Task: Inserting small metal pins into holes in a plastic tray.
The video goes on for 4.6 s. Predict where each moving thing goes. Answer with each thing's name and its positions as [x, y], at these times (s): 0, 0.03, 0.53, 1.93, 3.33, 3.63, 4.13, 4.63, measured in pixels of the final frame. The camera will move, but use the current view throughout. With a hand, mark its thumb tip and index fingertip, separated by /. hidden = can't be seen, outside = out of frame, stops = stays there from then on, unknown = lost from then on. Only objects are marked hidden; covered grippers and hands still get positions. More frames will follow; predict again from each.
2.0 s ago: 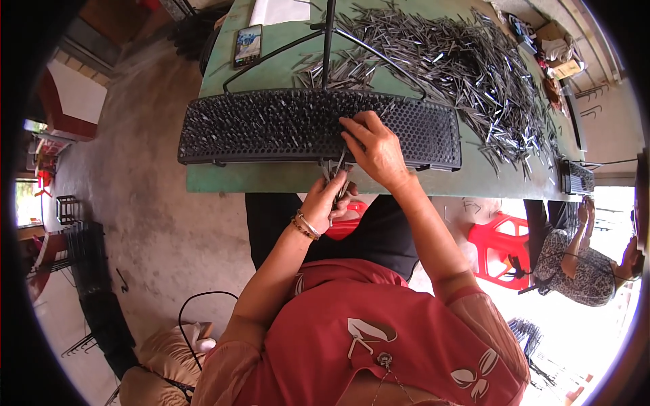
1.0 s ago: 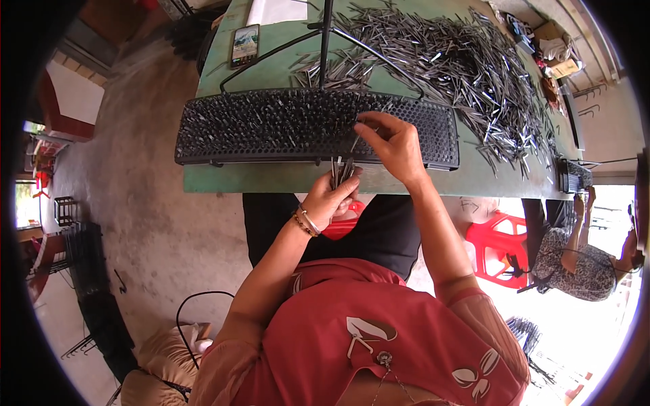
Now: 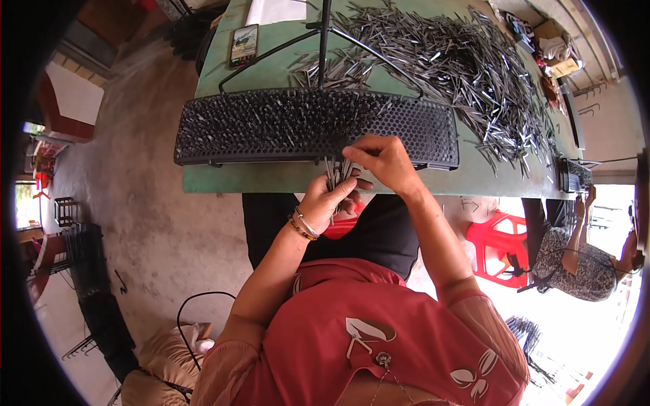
metal pin: [346, 166] [348, 162] [328, 132] hidden hidden hidden hidden hidden
right hand: [348, 151]/[351, 151] [351, 147]/[354, 149] [335, 123]/[336, 118] [328, 134]/[324, 126] [344, 128]/[345, 120] [342, 130]/[343, 120] [336, 140]/[333, 129] [348, 137]/[346, 126]

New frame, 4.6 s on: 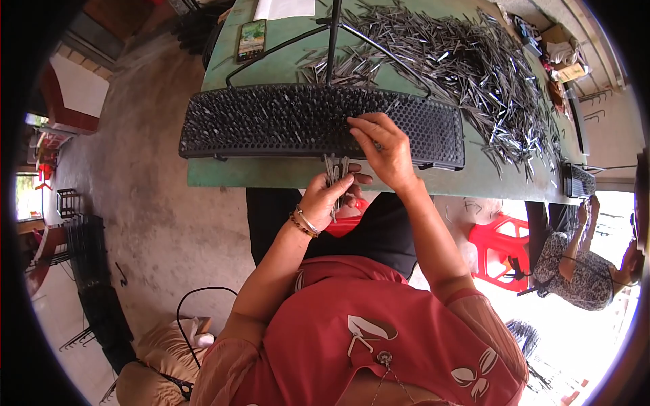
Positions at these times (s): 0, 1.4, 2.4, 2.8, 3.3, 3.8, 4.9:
bunch of metal pins: [336, 172] [324, 171] [322, 175] [323, 173] [327, 175] [348, 171] [358, 176]
left hand: [351, 174]/[360, 172] [334, 169]/[341, 171] [328, 171]/[336, 171] [329, 172]/[339, 173] [333, 174]/[343, 175] [358, 169]/[370, 170] [367, 182]/[378, 182]
right hand: [356, 135]/[354, 123] [347, 158]/[344, 150] [338, 134]/[335, 127] [336, 141]/[332, 132] [341, 145]/[335, 132] [368, 129]/[368, 119] [370, 142]/[369, 144]

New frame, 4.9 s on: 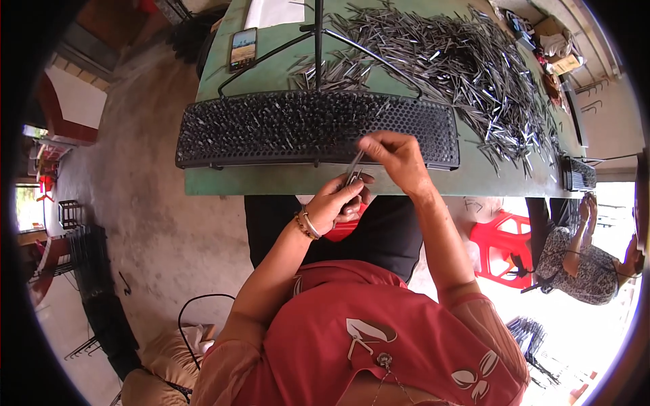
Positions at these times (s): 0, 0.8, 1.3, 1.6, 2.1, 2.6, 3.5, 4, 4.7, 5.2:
metal pin: [356, 159] [348, 124] [354, 132] [348, 139] hidden hidden hidden hidden hidden hidden
metal pin: hidden hidden hidden hidden hidden hidden hidden hidden [347, 175] [348, 142]
left hand: [360, 185]/[372, 184] [358, 184]/[370, 184] [354, 184]/[367, 183] [352, 184]/[365, 182] [352, 184]/[365, 182] [355, 186]/[367, 186] [354, 186]/[367, 181] [348, 185]/[360, 181] [346, 185]/[362, 176] [351, 192]/[366, 182]
right hand: [361, 145]/[361, 148] [351, 127]/[350, 121] [362, 122]/[360, 118] [357, 133]/[358, 124] [349, 139]/[350, 130] [345, 143]/[342, 130] [350, 157]/[349, 156] [350, 135]/[348, 127] [353, 163]/[351, 158] [357, 137]/[355, 129]

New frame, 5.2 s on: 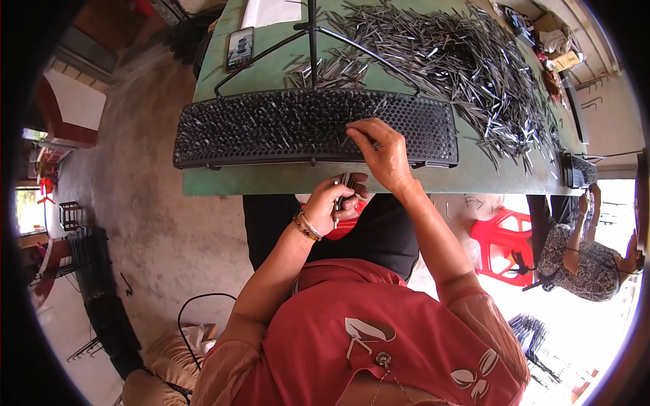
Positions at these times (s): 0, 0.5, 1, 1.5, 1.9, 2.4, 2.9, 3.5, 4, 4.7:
bunch of metal pins: [342, 187] [343, 185] [351, 180] [358, 170] [358, 170] [363, 167] [387, 159] [385, 164] [396, 149] [402, 147]
left hand: [349, 190]/[364, 181] [351, 189]/[364, 167] [362, 167]/[371, 166] [364, 169]/[374, 170] [362, 173]/[372, 174] [372, 165]/[382, 168] [396, 156]/[409, 162] [393, 163]/[405, 168] [406, 141]/[417, 146] [407, 148]/[416, 152]
right hand: [354, 135]/[352, 127] [356, 167]/[356, 164] [372, 139]/[371, 145] [379, 114]/[379, 110] [368, 125]/[367, 114] [374, 151]/[373, 153] [404, 96]/[407, 86] [388, 108]/[391, 97] [417, 112]/[411, 111] [420, 90]/[422, 86]

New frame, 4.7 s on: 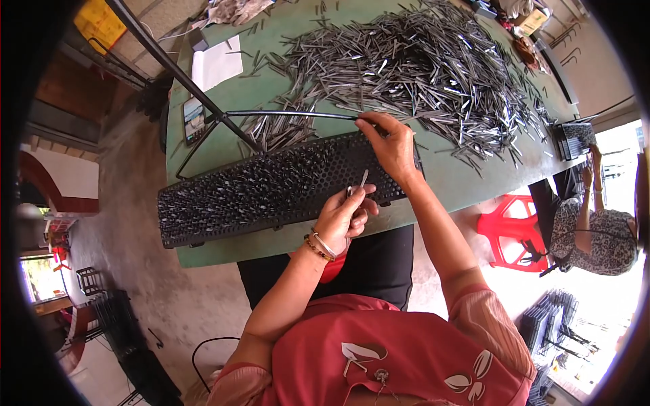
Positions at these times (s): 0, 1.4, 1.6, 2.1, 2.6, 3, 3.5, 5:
bunch of metal pins: [355, 191] [355, 217] [354, 216] [348, 215] [359, 217] [360, 214] [354, 210] [368, 183]
left hand: [361, 191]/[372, 191] [359, 206]/[376, 196] [355, 212]/[376, 197] [352, 207]/[371, 189] [364, 205]/[381, 191] [362, 214]/[376, 185] [361, 209]/[356, 167] [371, 187]/[382, 192]
right hand: [363, 123]/[365, 116] [367, 141]/[367, 130] [354, 139]/[354, 125] [352, 153]/[354, 144] [381, 127]/[383, 126] [369, 132]/[371, 128] [360, 189]/[359, 186] [376, 168]/[371, 162]

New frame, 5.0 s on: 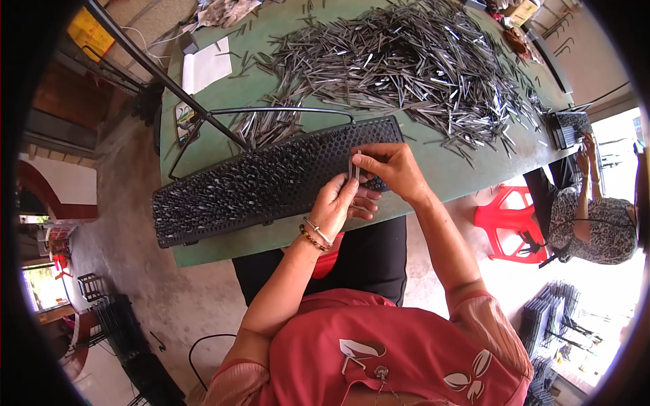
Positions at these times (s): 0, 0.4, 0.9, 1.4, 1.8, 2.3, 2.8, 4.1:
left hand: [354, 177]/[366, 181] [347, 176]/[354, 181] [353, 179]/[364, 179] [351, 185]/[366, 183] [350, 183]/[365, 181] [347, 174]/[363, 174] [356, 175]/[367, 179] [369, 191]/[371, 178]
right hand: [359, 158]/[354, 152] [361, 162]/[358, 156] [370, 121]/[369, 114] [363, 119]/[362, 111] [361, 129]/[360, 119] [358, 148]/[360, 146] [363, 168]/[366, 167] [372, 129]/[370, 119]

